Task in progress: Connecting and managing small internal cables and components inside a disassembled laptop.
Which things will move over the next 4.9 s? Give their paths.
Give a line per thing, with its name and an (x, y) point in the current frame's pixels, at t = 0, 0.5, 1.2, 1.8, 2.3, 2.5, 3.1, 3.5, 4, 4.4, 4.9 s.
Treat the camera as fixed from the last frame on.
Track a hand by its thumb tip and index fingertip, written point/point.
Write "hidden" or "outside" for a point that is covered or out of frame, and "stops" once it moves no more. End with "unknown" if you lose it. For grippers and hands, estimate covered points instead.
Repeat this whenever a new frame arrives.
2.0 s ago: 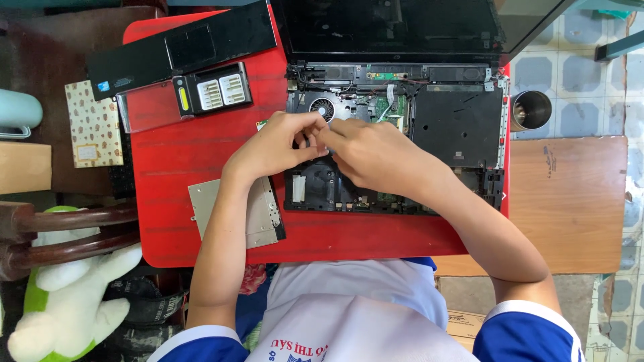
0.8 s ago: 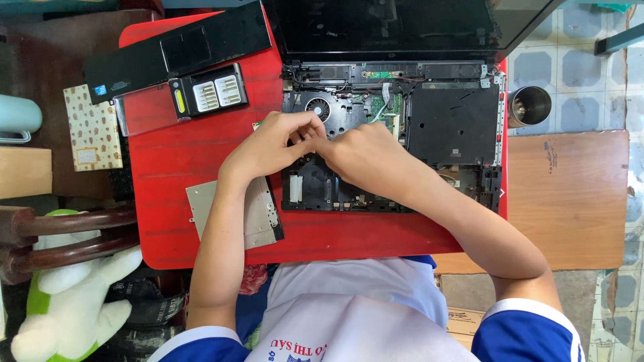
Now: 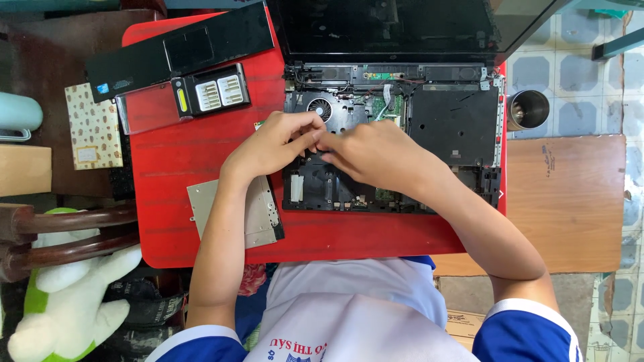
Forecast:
left hand: (317, 134)/(324, 143) (315, 127)/(322, 144) (314, 127)/(322, 144) (314, 126)/(321, 146) (314, 127)/(323, 142) (314, 128)/(322, 143) (317, 130)/(323, 141) (310, 132)/(324, 126) (312, 132)/(327, 126) (313, 133)/(328, 130) (316, 133)/(325, 132)
right hand: (333, 154)/(328, 147) (342, 155)/(326, 144) (335, 153)/(321, 141) (338, 156)/(329, 152) (323, 153)/(330, 147) (333, 151)/(322, 145) (332, 154)/(312, 144) (339, 157)/(321, 143) (332, 155)/(323, 145) (339, 154)/(320, 144) (337, 162)/(315, 145)

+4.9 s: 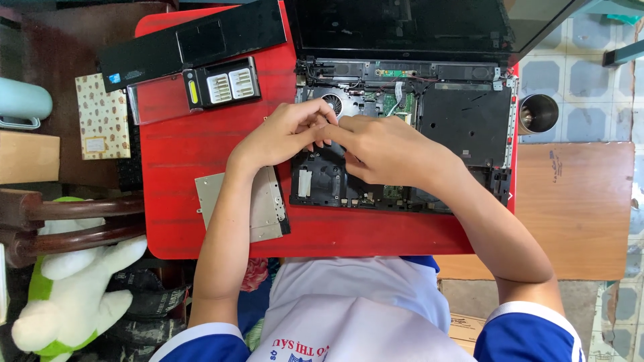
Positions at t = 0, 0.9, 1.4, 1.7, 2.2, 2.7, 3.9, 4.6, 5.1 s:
thin black L-shaped hex key: hidden (336, 128) (334, 129) (333, 129) (333, 129) (333, 129) (326, 132) (322, 127) (319, 125)
left hand: (327, 128)/(336, 128) (324, 128)/(335, 129) (324, 128)/(335, 128) (325, 129)/(336, 128) (324, 128)/(335, 128) (325, 129)/(336, 128) (322, 115)/(330, 118) (312, 120)/(322, 126) (311, 118)/(322, 125)
right hand: (347, 157)/(326, 140) (341, 152)/(347, 152) (345, 153)/(343, 152) (342, 152)/(346, 155) (340, 154)/(334, 147) (341, 154)/(343, 154) (346, 150)/(340, 147) (313, 150)/(316, 146) (319, 145)/(320, 143)

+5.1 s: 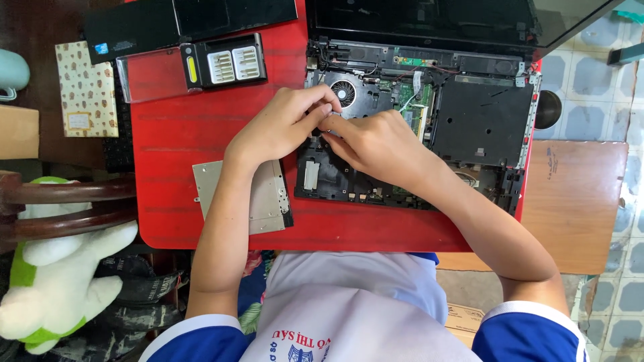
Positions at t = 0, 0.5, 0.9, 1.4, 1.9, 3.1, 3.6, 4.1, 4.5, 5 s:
thin black L-shaped hex key: (333, 114) (342, 122) (336, 111) hidden hidden (331, 121) (322, 120) stops
right hand: (332, 136)/(332, 133) (327, 139)/(319, 141) (333, 133)/(327, 126) (330, 131)/(329, 131) (321, 144)/(320, 139) (324, 140)/(338, 149) (328, 141)/(309, 131) (322, 146)/(334, 145) (327, 145)/(314, 140) (330, 148)/(313, 140)

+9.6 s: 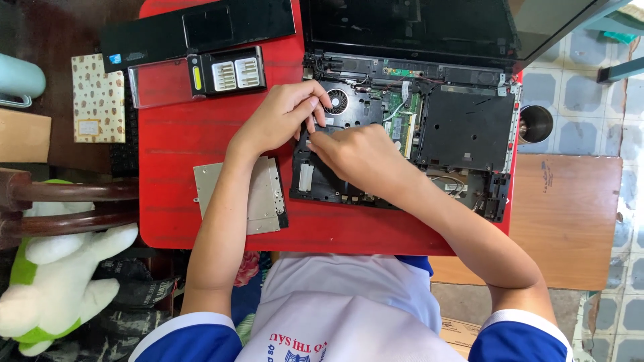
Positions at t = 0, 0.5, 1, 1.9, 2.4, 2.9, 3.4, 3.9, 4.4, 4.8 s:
right hand: (322, 146)/(319, 142) (321, 140)/(319, 139) (322, 144)/(317, 143) (325, 146)/(320, 138) (325, 144)/(320, 140) (327, 132)/(325, 126) (327, 132)/(325, 130) (328, 131)/(318, 125) (328, 133)/(322, 128) (329, 135)/(329, 134)

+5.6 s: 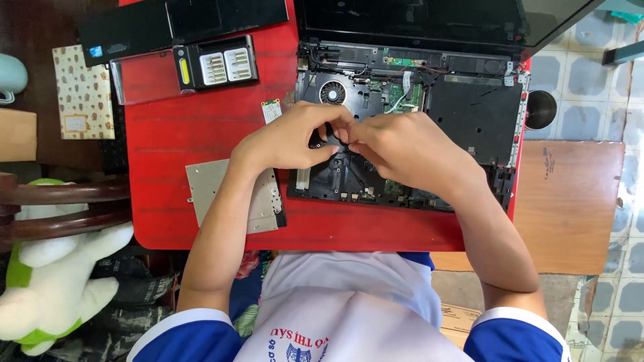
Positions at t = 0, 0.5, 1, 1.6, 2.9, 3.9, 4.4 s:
left hand: (335, 150)/(352, 138) (337, 149)/(352, 136) (337, 150)/(351, 137) (338, 148)/(351, 134) (358, 155)/(351, 142) (357, 156)/(345, 145) (353, 157)/(342, 157)
right hand: (361, 143)/(357, 148) (363, 142)/(356, 143) (362, 139)/(357, 147) (356, 144)/(356, 152) (336, 143)/(348, 142) (335, 143)/(363, 145) (350, 153)/(352, 157)

